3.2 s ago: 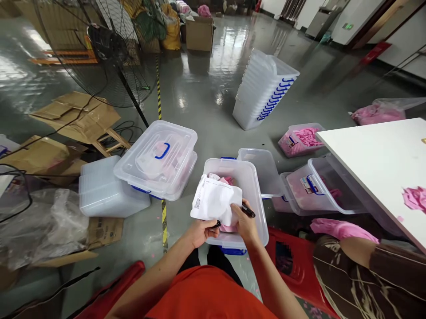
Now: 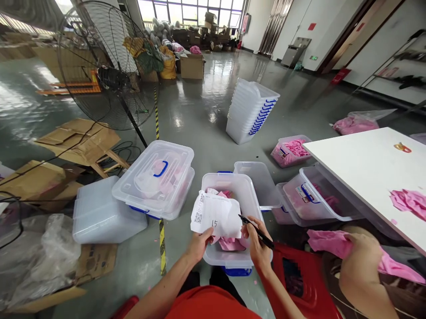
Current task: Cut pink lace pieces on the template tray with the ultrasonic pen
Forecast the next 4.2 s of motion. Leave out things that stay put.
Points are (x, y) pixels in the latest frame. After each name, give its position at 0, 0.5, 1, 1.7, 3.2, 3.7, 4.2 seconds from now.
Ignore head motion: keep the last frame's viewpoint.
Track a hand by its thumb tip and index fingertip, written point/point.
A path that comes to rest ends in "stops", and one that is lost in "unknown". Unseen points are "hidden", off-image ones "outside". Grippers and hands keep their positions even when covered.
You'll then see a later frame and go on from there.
black marker pen: (257, 231) (265, 273) (291, 292) (260, 256) hidden (123, 217) (116, 223)
white paper slip with QR codes: (216, 215) (228, 214) (231, 218) (236, 224) hidden hidden hidden
translucent plastic lid: (106, 207) (106, 207) (106, 207) (106, 207) (106, 207) (82, 206) (83, 204)
left hand: (214, 227)/(213, 224) (222, 219)/(222, 220) unknown
right hand: (248, 224)/(246, 219) (256, 264)/(253, 258) (276, 275)/(274, 273) (257, 249)/(255, 255) unknown

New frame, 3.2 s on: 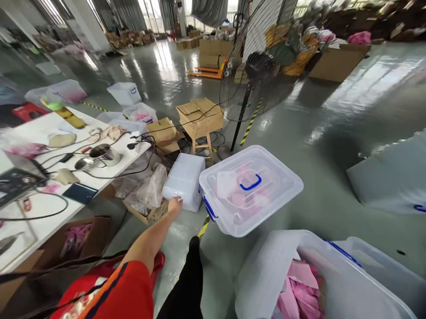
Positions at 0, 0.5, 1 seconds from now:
left hand: (188, 196)/(185, 193) (185, 191)/(190, 185) (183, 195)/(187, 187)

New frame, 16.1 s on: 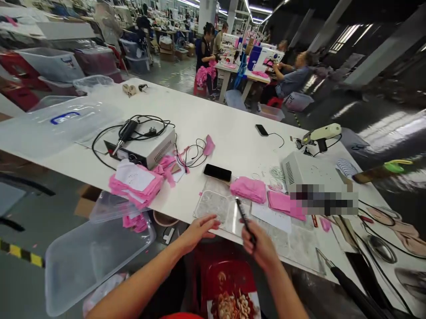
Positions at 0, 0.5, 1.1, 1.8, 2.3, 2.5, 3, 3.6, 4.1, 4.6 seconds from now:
black marker pen: (246, 222) (240, 315) outside (202, 248) (197, 192) (195, 186) (199, 168) (166, 174) (156, 181) (156, 182)
pink lace bundle with white label: (135, 183) (135, 183) (135, 183) (135, 183) (135, 183) (140, 186) (149, 184) (186, 197) stops
left hand: (215, 223)/(218, 219) (227, 272)/(230, 275) outside (212, 243)/(211, 241) (138, 190)/(140, 192) (136, 187)/(137, 189) (154, 183)/(147, 183) (139, 201)/(136, 201) (150, 198)/(141, 198) (144, 199)/(135, 196)
right hand: (250, 218)/(244, 221) outside outside (206, 249)/(206, 247) (193, 190)/(192, 192) (189, 183)/(191, 183) (195, 167)/(194, 167) (155, 177)/(160, 178) (147, 186)/(151, 185) (148, 188)/(151, 186)

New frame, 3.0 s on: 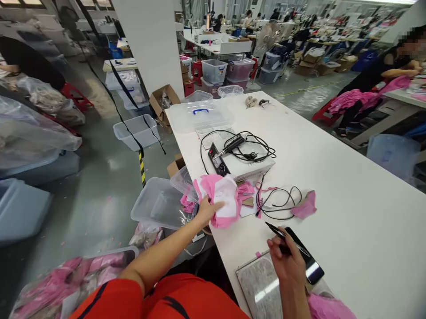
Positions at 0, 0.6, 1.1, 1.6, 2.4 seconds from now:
black marker pen: (288, 240) (242, 206) (227, 200) stops
pink lace bundle with white label: (221, 199) (242, 240) stops
left hand: (226, 204)/(220, 197) (205, 204)/(203, 201) (212, 207)/(206, 199) (208, 204)/(203, 194) (210, 206)/(202, 194)
right hand: (285, 236)/(280, 230) (232, 202)/(234, 204) (218, 199)/(221, 199) stops

